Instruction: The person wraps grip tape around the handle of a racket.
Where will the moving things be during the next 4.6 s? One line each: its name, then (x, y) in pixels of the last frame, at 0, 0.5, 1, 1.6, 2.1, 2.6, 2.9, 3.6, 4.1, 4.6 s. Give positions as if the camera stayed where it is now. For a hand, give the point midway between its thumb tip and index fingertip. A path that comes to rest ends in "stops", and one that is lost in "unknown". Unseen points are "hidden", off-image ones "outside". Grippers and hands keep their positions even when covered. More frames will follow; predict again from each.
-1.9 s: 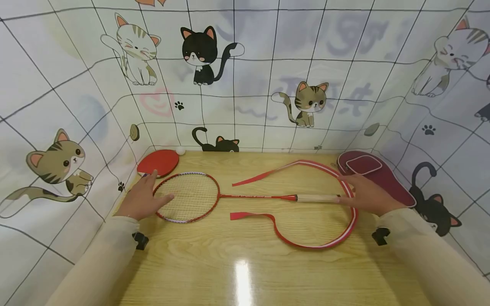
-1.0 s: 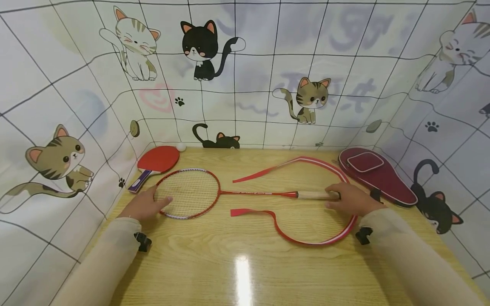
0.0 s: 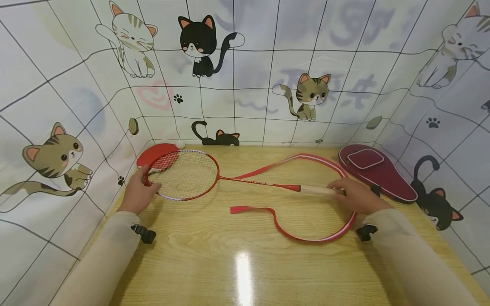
red badminton racket: (245, 181) (241, 180) (240, 176) (229, 167) (226, 170) (223, 168) (219, 169) (208, 161) stops
left hand: (156, 172) (149, 167) (143, 162) (153, 162) (153, 160) (172, 162) (206, 165) (241, 176) (237, 176) (234, 177)
right hand: (333, 193) (331, 194) (328, 194) (313, 197) (302, 204) (294, 204) (291, 206) (278, 206) (269, 210) (265, 202)

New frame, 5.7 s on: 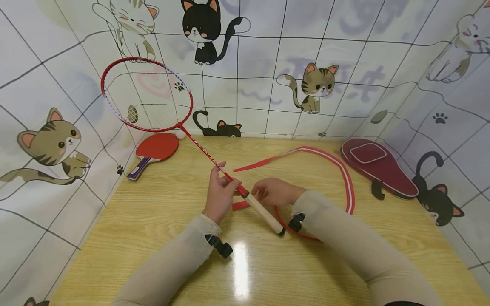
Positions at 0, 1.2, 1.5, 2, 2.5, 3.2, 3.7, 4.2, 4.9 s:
left hand: (235, 170) (241, 174) (241, 175) (243, 176) (244, 176) (244, 177) stops
right hand: (261, 199) (265, 175) (264, 175) (254, 189) (252, 192) stops

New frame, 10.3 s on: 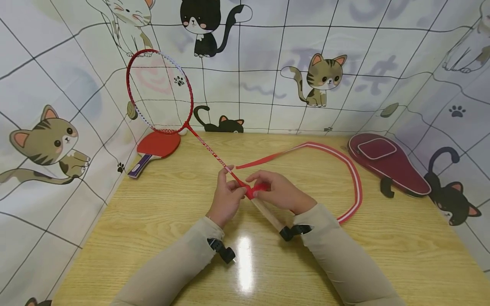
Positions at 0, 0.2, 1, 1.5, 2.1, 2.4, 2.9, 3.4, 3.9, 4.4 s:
red grip tape strip: (356, 174) (356, 174) (355, 172) (355, 171) (353, 170) (352, 169) (351, 168) (349, 167) stops

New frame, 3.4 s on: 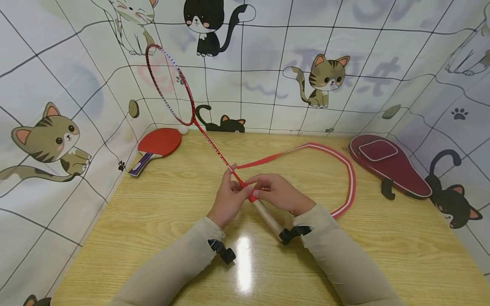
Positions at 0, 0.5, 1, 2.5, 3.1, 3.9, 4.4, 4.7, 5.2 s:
red grip tape strip: (351, 168) (350, 167) (348, 167) (345, 166) (344, 166) (343, 164) stops

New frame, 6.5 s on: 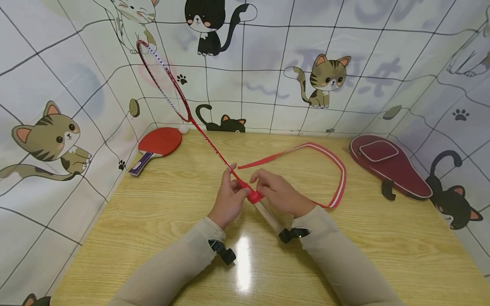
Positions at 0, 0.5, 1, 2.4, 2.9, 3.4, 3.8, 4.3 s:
right hand: (258, 186) (250, 189) (248, 191) (248, 194) (252, 193) stops

